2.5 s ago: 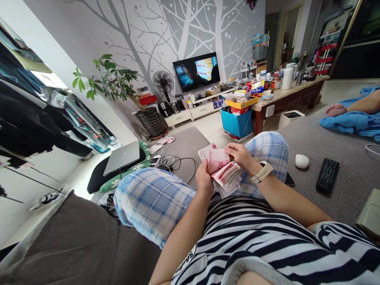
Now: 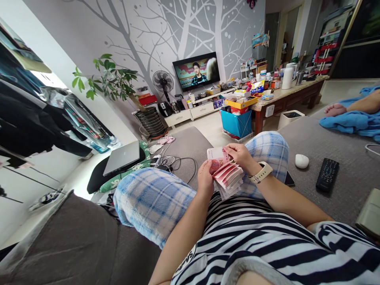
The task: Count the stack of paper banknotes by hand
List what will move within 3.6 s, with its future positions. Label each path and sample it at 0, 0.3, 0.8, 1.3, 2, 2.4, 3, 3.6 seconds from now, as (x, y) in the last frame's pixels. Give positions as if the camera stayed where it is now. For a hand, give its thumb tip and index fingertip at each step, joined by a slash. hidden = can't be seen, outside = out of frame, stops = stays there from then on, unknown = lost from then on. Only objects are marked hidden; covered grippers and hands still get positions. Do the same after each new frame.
stack of paper banknotes: (225, 172) (225, 172) (225, 172) (224, 172) (215, 171) (199, 148) (203, 129) (202, 135)
left hand: (213, 160)/(216, 160) (214, 160)/(216, 160) (214, 161)/(216, 160) (206, 159)/(214, 160) (206, 155)/(213, 157) (182, 150)/(194, 144) (205, 126)/(201, 122) (206, 135)/(201, 127)
right hand: (224, 148)/(227, 156) (224, 149)/(222, 152) (224, 150)/(222, 152) (225, 147)/(226, 154) (231, 174)/(218, 155) (200, 146)/(195, 139) unknown

